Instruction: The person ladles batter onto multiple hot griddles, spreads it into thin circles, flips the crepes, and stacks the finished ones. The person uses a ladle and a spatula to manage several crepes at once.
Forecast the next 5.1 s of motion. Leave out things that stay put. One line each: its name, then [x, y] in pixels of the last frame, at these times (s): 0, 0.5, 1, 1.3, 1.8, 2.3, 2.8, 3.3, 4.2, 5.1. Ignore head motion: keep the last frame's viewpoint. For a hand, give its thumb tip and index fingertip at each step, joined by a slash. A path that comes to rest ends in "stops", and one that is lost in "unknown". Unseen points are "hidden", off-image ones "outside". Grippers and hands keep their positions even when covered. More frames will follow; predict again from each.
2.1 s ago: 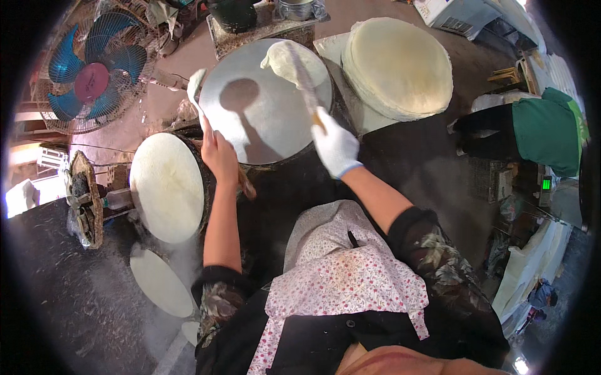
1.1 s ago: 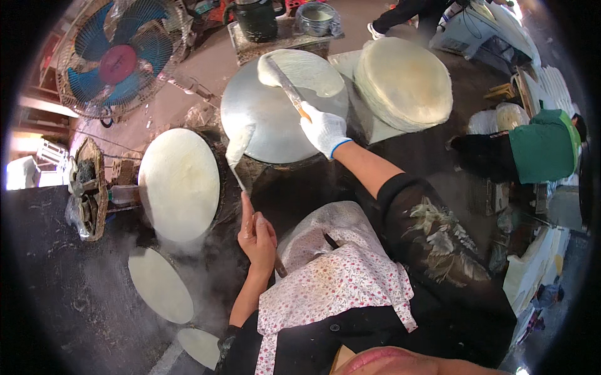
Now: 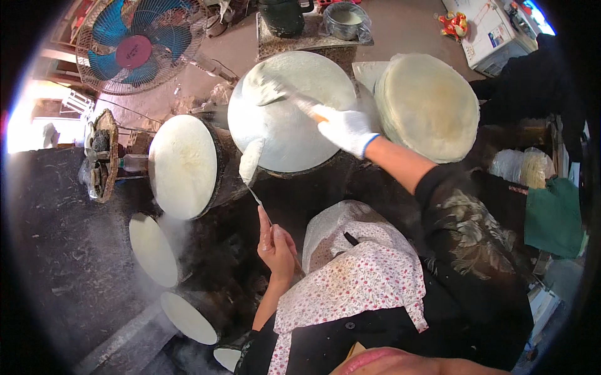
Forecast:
metal ladle with wooden handle: [258, 201] [278, 197] [273, 194] [272, 193] [254, 194] [227, 143] [250, 191] [155, 301] [184, 292] [287, 301]
long flat spatula: [300, 101] [307, 89] [278, 108] [276, 98] [271, 112] [290, 108] [300, 144] [206, 188] [223, 223] [353, 177]
left hand: [277, 226]/[259, 206] [298, 220]/[279, 202] [295, 218]/[275, 203] [291, 215]/[273, 201] [271, 209]/[255, 196] [241, 156]/[228, 144] [259, 211]/[248, 194] [179, 313]/[155, 302] [198, 308]/[184, 295] [307, 316]/[287, 305]
right hand: [320, 116]/[315, 106] [326, 111]/[317, 100] [321, 116]/[311, 108] [316, 106]/[307, 99] [305, 112]/[298, 109] [318, 108]/[309, 101] [345, 154]/[335, 142] [218, 216]/[213, 195] [240, 247]/[235, 229] [359, 208]/[357, 190]

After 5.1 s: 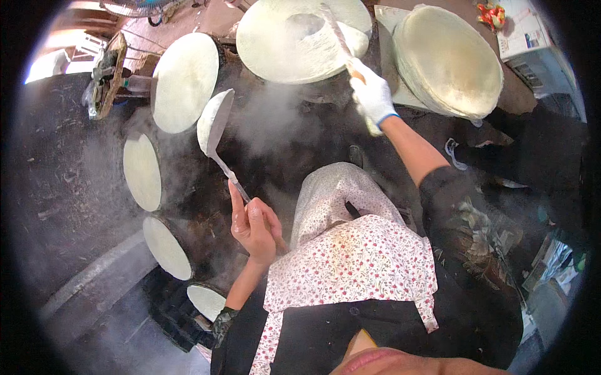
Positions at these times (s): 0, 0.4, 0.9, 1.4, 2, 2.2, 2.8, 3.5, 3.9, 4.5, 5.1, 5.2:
metal ladle with wooden handle: [228, 172] [246, 163] [264, 113] [222, 115] [168, 142] [169, 145] [184, 138] [218, 80] [170, 97] [168, 190] [178, 270] [182, 267]
long flat spatula: [344, 49] [358, 47] [350, 12] [302, 23] [299, 34] [285, 17] [267, 25] [262, 47] [267, 30] [280, 58] [216, 201] [209, 194]
left hand: [252, 205]/[227, 181] [271, 197]/[245, 172] [289, 156]/[266, 126] [234, 150]/[221, 125] [174, 165]/[171, 147] [175, 170]/[170, 149] [188, 156]/[184, 139] [210, 75]/[214, 69] [170, 100]/[168, 94] [168, 191]/[168, 174] [180, 277]/[178, 268] [186, 277]/[183, 268]
right hand: [349, 86]/[348, 68] [363, 94]/[360, 75] [368, 56]/[367, 39] [320, 56]/[324, 47] [294, 57]/[303, 46] [290, 53]/[300, 42] [288, 41]/[291, 29] [282, 65]/[284, 55] [271, 49]/[274, 43] [275, 52]/[274, 41] [228, 192]/[225, 188] [213, 180]/[215, 177]

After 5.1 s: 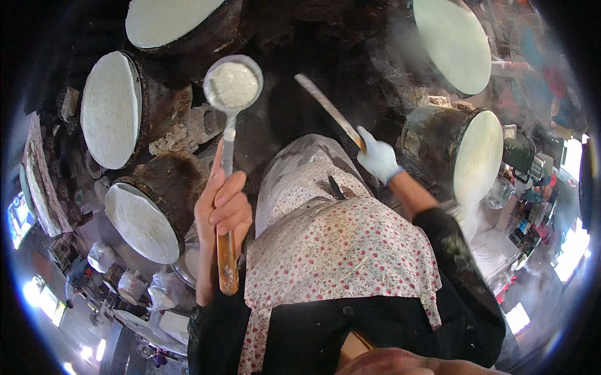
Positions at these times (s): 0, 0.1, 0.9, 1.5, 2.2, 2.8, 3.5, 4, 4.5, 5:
metal ladle with wooden handle: [228, 145] [221, 127] [387, 283] [378, 315] [350, 316] [242, 321] [159, 312] [144, 298] [133, 288] [120, 308]
long flat spatula: [332, 112] [329, 84] [422, 189] [427, 197] [430, 202] [397, 167] [117, 225] [102, 224] [94, 82] hidden
thin round crepe: [143, 222] [143, 222] [143, 222] [143, 222] [143, 222] [143, 222] [143, 222] [143, 222] [180, 129] [85, 152]
left hand: [217, 168]/[226, 134] [210, 159]/[219, 130] [367, 313]/[383, 301] [369, 331]/[379, 305] [346, 326]/[353, 304] [240, 334]/[237, 311] [168, 323]/[160, 312] [151, 309]/[145, 305] [142, 306]/[134, 291] [131, 317]/[130, 322]
right hand: [365, 147]/[363, 133] [362, 101]/[364, 100] [430, 211]/[430, 209] [432, 220]/[433, 219] [435, 224]/[437, 224] [396, 213]/[391, 204] [122, 202]/[125, 197] [109, 198]/[108, 195] [118, 90]/[135, 70] unknown

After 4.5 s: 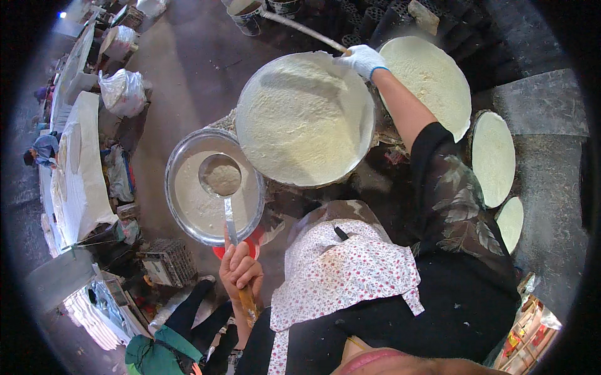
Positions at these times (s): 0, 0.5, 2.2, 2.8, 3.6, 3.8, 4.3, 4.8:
metal ladle with wooden handle: [230, 220] [182, 238] [350, 170] [422, 314] [390, 372] [402, 366] [373, 272] [347, 211]
long flat spatula: [308, 32] hidden hidden outside [361, 366] [388, 359] [417, 202] [452, 139]
thin round crepe: [304, 119] [291, 65] [483, 142] outside outside outside hidden hidden
thin round crepe: [430, 82] [430, 82] [491, 149] outside hidden hidden hidden hidden
left hand: [226, 246]/[228, 224] [189, 256]/[190, 262] [339, 188]/[355, 161] [418, 316]/[410, 322] [389, 374]/outside [399, 367]/[393, 372] [359, 283]/[380, 266] [334, 230]/[348, 208]
right hand: [332, 61]/[342, 59] outside/[377, 5] [532, 197]/[531, 192] outside [343, 374]/outside [362, 365]/[367, 366] [402, 243]/[409, 228] [441, 175]/[442, 162]

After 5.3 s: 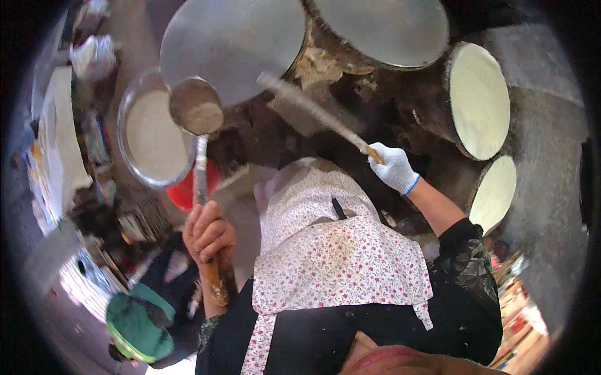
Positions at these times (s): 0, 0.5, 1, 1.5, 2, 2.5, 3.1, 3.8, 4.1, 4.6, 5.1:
metal ladle with wooden handle: [200, 173] [206, 204] [193, 210] [147, 213] [152, 176] [98, 222] [157, 174] [89, 221] [64, 263] [87, 232] [80, 134]
long flat spatula: [321, 114] [328, 93] [312, 85] [178, 168] [145, 158] [112, 203] [152, 167] [108, 210] [59, 244] [66, 177] [142, 50]
left hand: [192, 205]/[195, 218] [205, 223]/[207, 227] [194, 227]/[197, 240] [144, 214]/[141, 201] [154, 178]/[150, 171] [94, 219]/[99, 227] [152, 174]/[152, 170] [89, 221]/[95, 233] [65, 264]/[71, 273] [87, 234]/[93, 245] [82, 137]/[81, 153]
right hand: [371, 156]/[368, 144] [351, 85]/[352, 84] [330, 80]/[334, 78] [221, 183]/[212, 163] [165, 168]/[162, 159] [136, 220]/[127, 202] [170, 179]/[170, 166] [135, 228]/[122, 211] [98, 254]/[75, 249] [111, 205]/[92, 192] [176, 130]/[185, 87]

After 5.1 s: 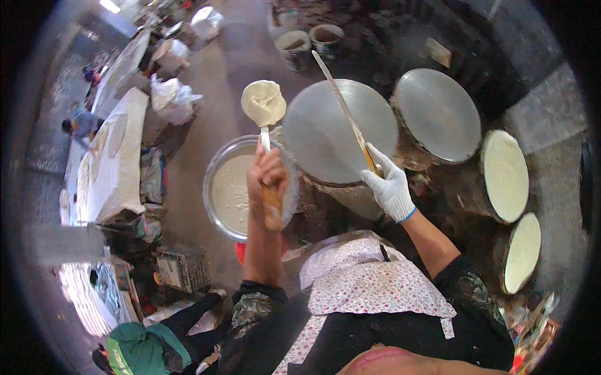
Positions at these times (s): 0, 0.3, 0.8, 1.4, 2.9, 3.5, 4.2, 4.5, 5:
metal ladle with wooden handle: [266, 142] [353, 128] [364, 133] [288, 135] [274, 149] [270, 189] [306, 208] [321, 215] [329, 222]
long flat spatula: [347, 112] [412, 123] [407, 145] [391, 137] [355, 118] [364, 109] [360, 111] [363, 105] [338, 126]
left hand: [260, 147]/[262, 158] [346, 127]/[357, 125] [364, 143]/[368, 127] [297, 147]/[296, 133] [286, 156]/[283, 160] [295, 202]/[290, 199] [328, 223]/[317, 212] [339, 223]/[328, 213] [348, 233]/[336, 224]
right hand: [365, 174]/[368, 150] [421, 175]/[420, 154] [413, 190]/[416, 174] [384, 161]/[390, 152] [364, 148]/[370, 138] [368, 134]/[370, 125] [373, 137]/[369, 127] [377, 134]/[373, 124] [377, 138]/[369, 129]

